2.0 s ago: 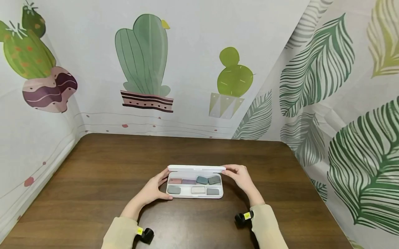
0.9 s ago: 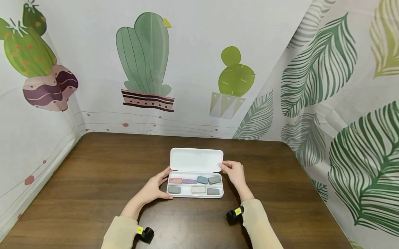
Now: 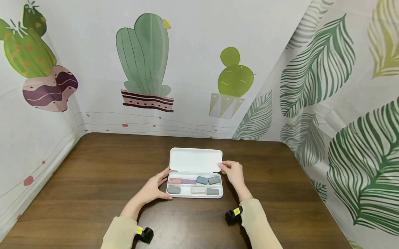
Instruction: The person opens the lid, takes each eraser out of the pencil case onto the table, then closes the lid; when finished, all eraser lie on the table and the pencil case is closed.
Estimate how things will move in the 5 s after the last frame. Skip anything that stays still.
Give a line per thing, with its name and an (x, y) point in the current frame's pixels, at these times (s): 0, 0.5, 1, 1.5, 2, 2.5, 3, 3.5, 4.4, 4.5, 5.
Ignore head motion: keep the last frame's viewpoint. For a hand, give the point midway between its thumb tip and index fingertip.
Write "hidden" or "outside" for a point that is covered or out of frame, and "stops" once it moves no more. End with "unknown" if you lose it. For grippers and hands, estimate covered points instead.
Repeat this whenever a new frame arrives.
pink eraser: (176, 181) (176, 181) (176, 181) (176, 181) (174, 180) (175, 180) (175, 180) (178, 176) (228, 167) (230, 168) (229, 175)
right hand: (220, 164) (222, 162) (194, 170) (175, 179) (174, 180) (174, 179) (174, 180) (179, 174) (230, 167) (233, 168) (232, 175)

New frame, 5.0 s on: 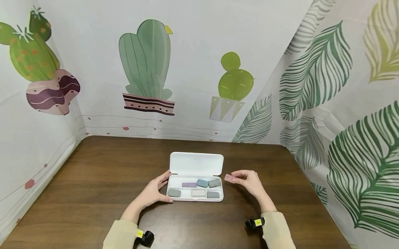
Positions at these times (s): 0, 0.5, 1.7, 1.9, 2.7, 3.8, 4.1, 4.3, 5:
right hand: (232, 178) (229, 182) (229, 180) (227, 177) (194, 182) (190, 185) stops

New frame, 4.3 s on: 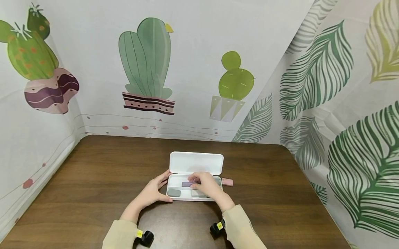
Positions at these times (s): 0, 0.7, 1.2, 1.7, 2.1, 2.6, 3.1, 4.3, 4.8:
purple eraser: (188, 184) (188, 184) (207, 177) (237, 180) (241, 184) (239, 183) (239, 182) hidden (240, 182)
right hand: (190, 184) (190, 184) (210, 176) (240, 178) (244, 183) (242, 181) (242, 180) (229, 175) (207, 180)

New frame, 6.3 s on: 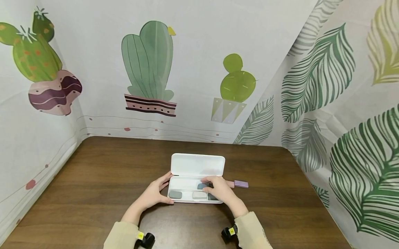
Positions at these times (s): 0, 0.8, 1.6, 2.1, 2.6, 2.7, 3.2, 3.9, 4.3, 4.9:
blue eraser: (203, 186) (203, 186) (204, 184) (228, 177) (251, 181) (252, 182) (255, 186) stops
right hand: (202, 186) (201, 186) (204, 183) (229, 177) (252, 180) (254, 181) (257, 184) (255, 184) stops

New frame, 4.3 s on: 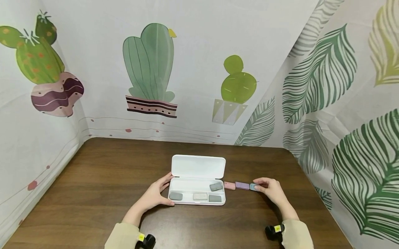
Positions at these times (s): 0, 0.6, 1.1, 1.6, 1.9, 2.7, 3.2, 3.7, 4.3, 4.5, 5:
right hand: (255, 185) (255, 184) (247, 178) (223, 184) (217, 186) stops

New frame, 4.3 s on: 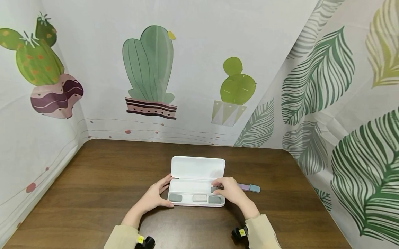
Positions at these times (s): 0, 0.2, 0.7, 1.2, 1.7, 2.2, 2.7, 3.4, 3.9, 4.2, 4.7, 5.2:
grey eraser: (216, 189) (216, 189) (216, 190) (216, 190) (216, 190) (218, 187) (227, 185) (230, 196) stops
right hand: (213, 190) (214, 190) (214, 190) (214, 190) (214, 190) (216, 186) (228, 184) (230, 193) (231, 191) (232, 191) (231, 190) (210, 187)

